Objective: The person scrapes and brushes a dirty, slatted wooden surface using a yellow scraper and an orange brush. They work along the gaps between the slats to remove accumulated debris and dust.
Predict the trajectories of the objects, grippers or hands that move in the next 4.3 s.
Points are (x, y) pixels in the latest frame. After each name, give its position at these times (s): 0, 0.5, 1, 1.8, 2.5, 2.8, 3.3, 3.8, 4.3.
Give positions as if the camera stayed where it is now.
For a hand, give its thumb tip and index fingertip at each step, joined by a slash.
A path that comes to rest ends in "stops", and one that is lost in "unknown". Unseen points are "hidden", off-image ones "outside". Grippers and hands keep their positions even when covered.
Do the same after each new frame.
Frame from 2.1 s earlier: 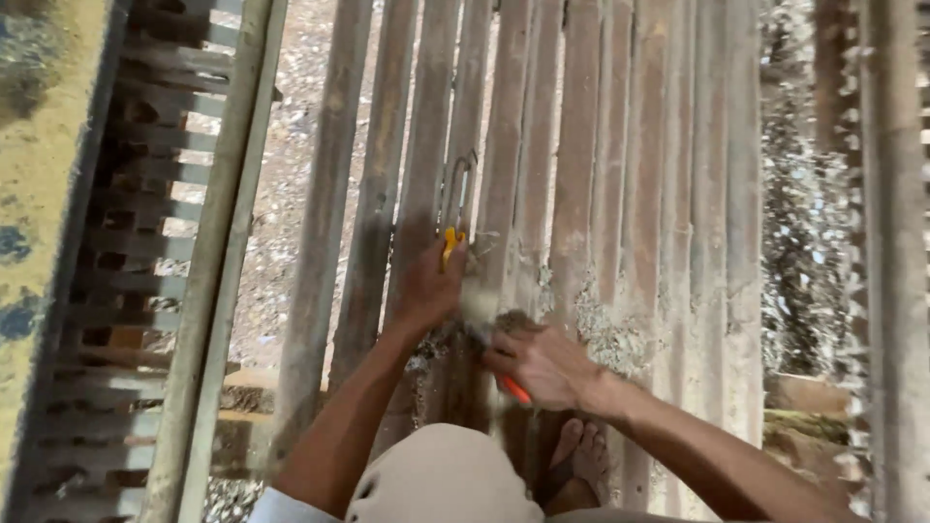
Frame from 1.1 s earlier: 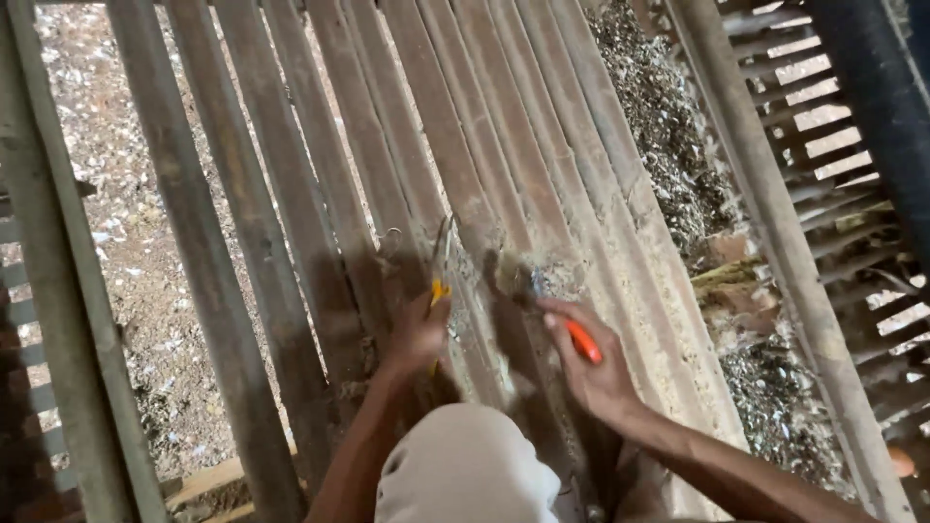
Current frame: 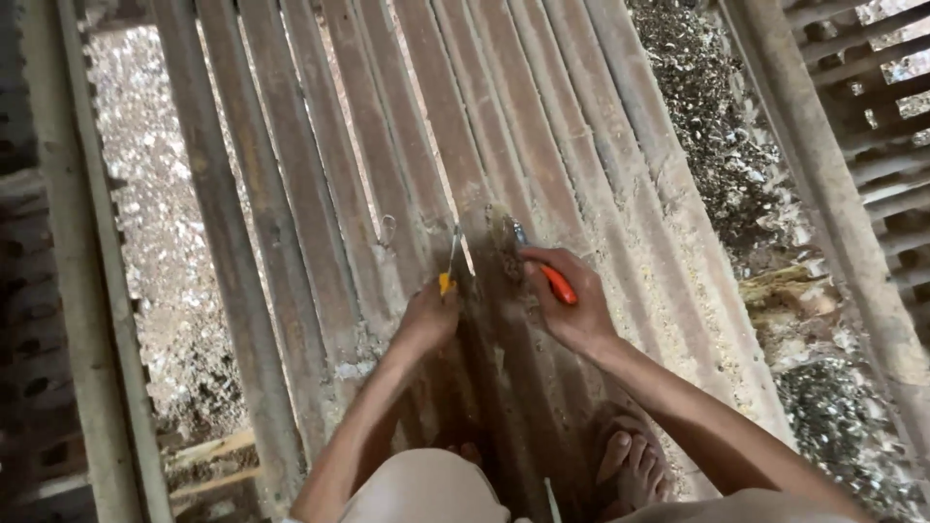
yellow-handled metal hook scraper: (446, 276) (447, 327) (428, 344) (444, 351) (417, 335) (426, 329) (430, 274) (437, 246) (412, 325)
orange-handled paintbrush: (530, 256) (517, 263) (498, 264) (517, 257) (480, 295) (471, 296) (477, 295) (497, 268) (478, 279)
left hand: (470, 294)/(455, 295) (464, 347)/(452, 354) (435, 362)/(436, 367) (449, 367)/(450, 377) (420, 354)/(430, 366) (435, 350)/(438, 361) (448, 283)/(442, 291) (456, 283)/(450, 286) (415, 350)/(422, 360)
right hand: (528, 267)/(519, 253) (511, 274)/(501, 263) (494, 274)/(489, 272) (524, 262)/(510, 258) (474, 308)/(474, 302) (457, 308)/(463, 313) (478, 308)/(478, 308) (501, 269)/(492, 269) (480, 293)/(476, 285)

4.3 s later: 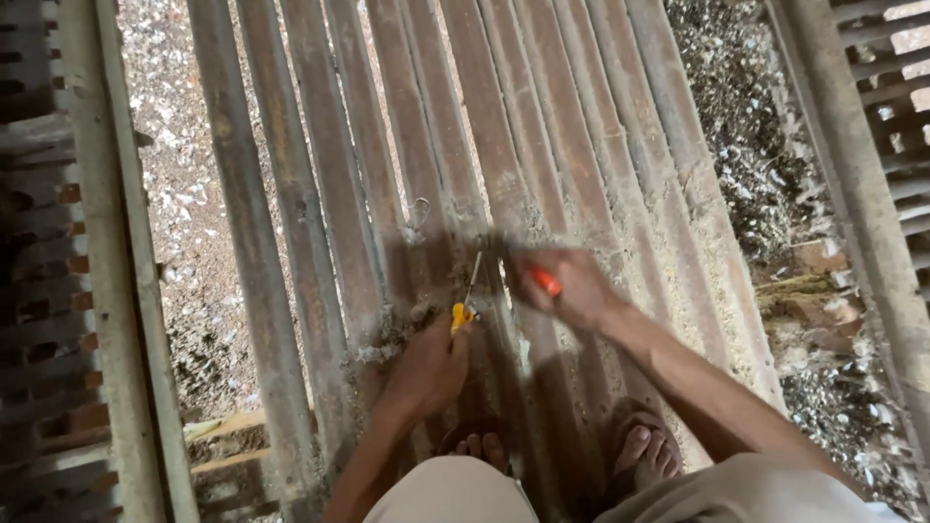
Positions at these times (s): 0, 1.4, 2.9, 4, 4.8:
yellow-handled metal hook scraper: (462, 308) (528, 322) (530, 344) (535, 342) (559, 380)
orange-handled paintbrush: (523, 266) (618, 218) (573, 218) (621, 292) (608, 281)
left hand: (469, 333)/(468, 344) (541, 349)/(527, 343) (531, 363)/(525, 319) (533, 371)/(517, 333) (573, 412)/(556, 416)
right hand: (525, 280)/(521, 272) (622, 220)/(613, 217) (580, 240)/(567, 225) (615, 321)/(603, 303) (617, 299)/(613, 302)

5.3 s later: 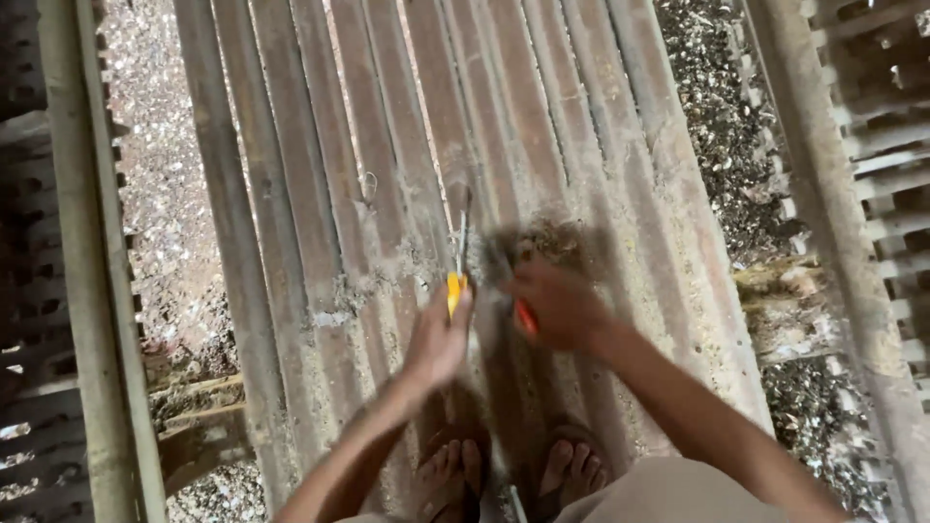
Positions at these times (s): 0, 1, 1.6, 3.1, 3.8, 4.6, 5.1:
yellow-handled metal hook scraper: (458, 276) (460, 343) (452, 363) (506, 255) (506, 278) (499, 248) (506, 297)
orange-handled paintbrush: (510, 288) (567, 249) (536, 240) (590, 230) (571, 253) (606, 265) (605, 263)
left hand: (467, 290)/(455, 290) (469, 354)/(479, 367) (459, 376)/(466, 381) (509, 266)/(501, 252) (507, 288)/(512, 304) (508, 261)/(504, 265) (513, 315)/(494, 306)
right hand: (517, 318)/(522, 304) (559, 273)/(553, 243) (534, 268)/(526, 242) (589, 255)/(584, 231) (569, 282)/(562, 262) (611, 292)/(598, 275) (608, 286)/(596, 270)

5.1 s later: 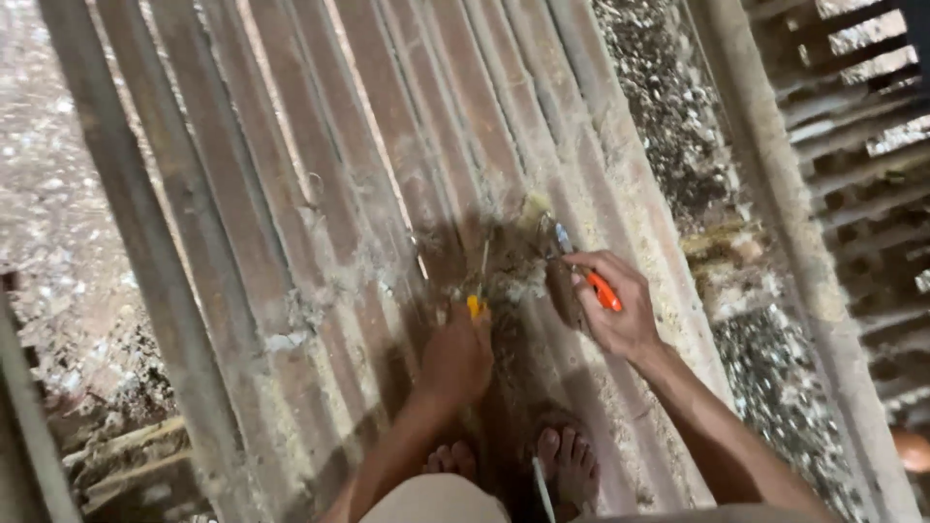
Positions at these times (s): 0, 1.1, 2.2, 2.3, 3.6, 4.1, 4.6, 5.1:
yellow-handled metal hook scraper: (475, 299) (481, 278) (441, 287) (447, 239) (464, 308) (440, 243) (454, 311) (476, 301)
orange-handled paintbrush: (571, 253) (568, 268) (510, 236) (524, 294) (549, 236) (508, 292) (558, 264) (589, 249)
left hand: (486, 316)/(462, 310) (486, 301)/(470, 295) (468, 307)/(458, 298) (465, 250)/(458, 262) (486, 330)/(474, 328) (458, 258)/(458, 271) (465, 315)/(470, 349) (483, 313)/(493, 328)
right hand: (577, 275)/(563, 260) (572, 289)/(560, 274) (510, 263)/(499, 247) (520, 315)/(510, 299) (555, 262)/(542, 244) (511, 307)/(500, 294) (561, 294)/(551, 275) (590, 275)/(580, 264)

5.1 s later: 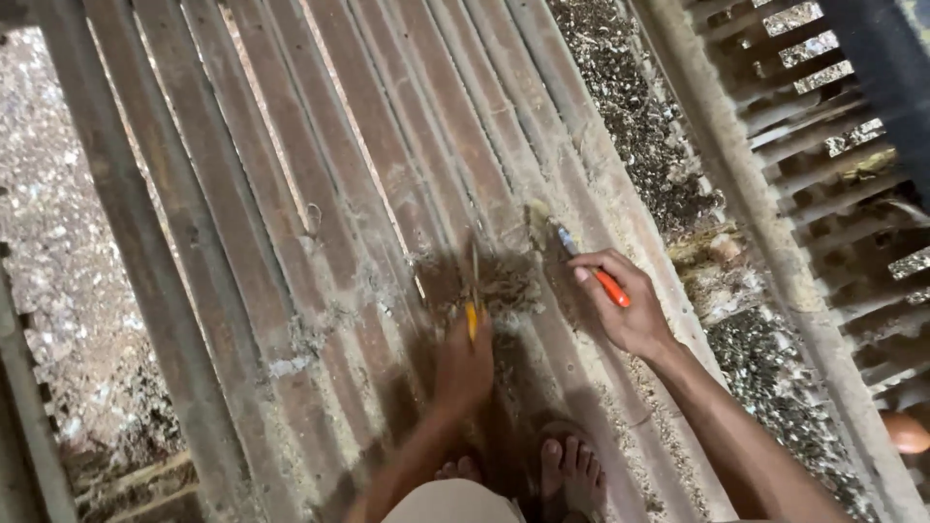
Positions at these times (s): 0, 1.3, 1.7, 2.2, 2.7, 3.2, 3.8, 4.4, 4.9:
yellow-handled metal hook scraper: (472, 307) (514, 368) (507, 378) (428, 327) (446, 330) (485, 334) (525, 282) (567, 256) (584, 246)
orange-handled paintbrush: (575, 250) (562, 257) (562, 260) (533, 287) (533, 335) (568, 327) (621, 294) (603, 329) (621, 317)
left hand: (479, 317)/(490, 332) (522, 398)/(509, 388) (516, 399)/(505, 391) (448, 348)/(437, 348) (447, 373)/(445, 370) (494, 368)/(483, 365) (528, 308)/(521, 319) (580, 296)/(553, 302) (604, 264)/(588, 277)
right hand: (578, 274)/(569, 265) (573, 278)/(560, 265) (572, 276)/(557, 266) (541, 312)/(528, 302) (533, 356)/(524, 347) (575, 338)/(560, 330) (629, 327)/(613, 309) (608, 351)/(594, 334) (618, 340)/(599, 318)

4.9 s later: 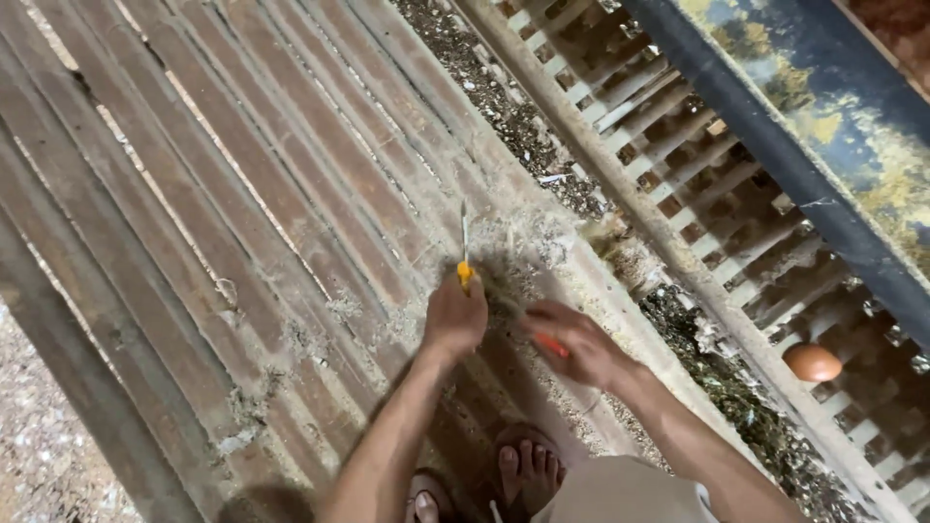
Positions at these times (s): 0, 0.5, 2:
orange-handled paintbrush: (523, 323) (523, 334) (572, 257)
left hand: (483, 281)/(482, 293) (480, 290)/(474, 297) (494, 293)/(500, 309)
right hand: (525, 345)/(502, 329) (528, 354)/(497, 337) (567, 280)/(557, 266)

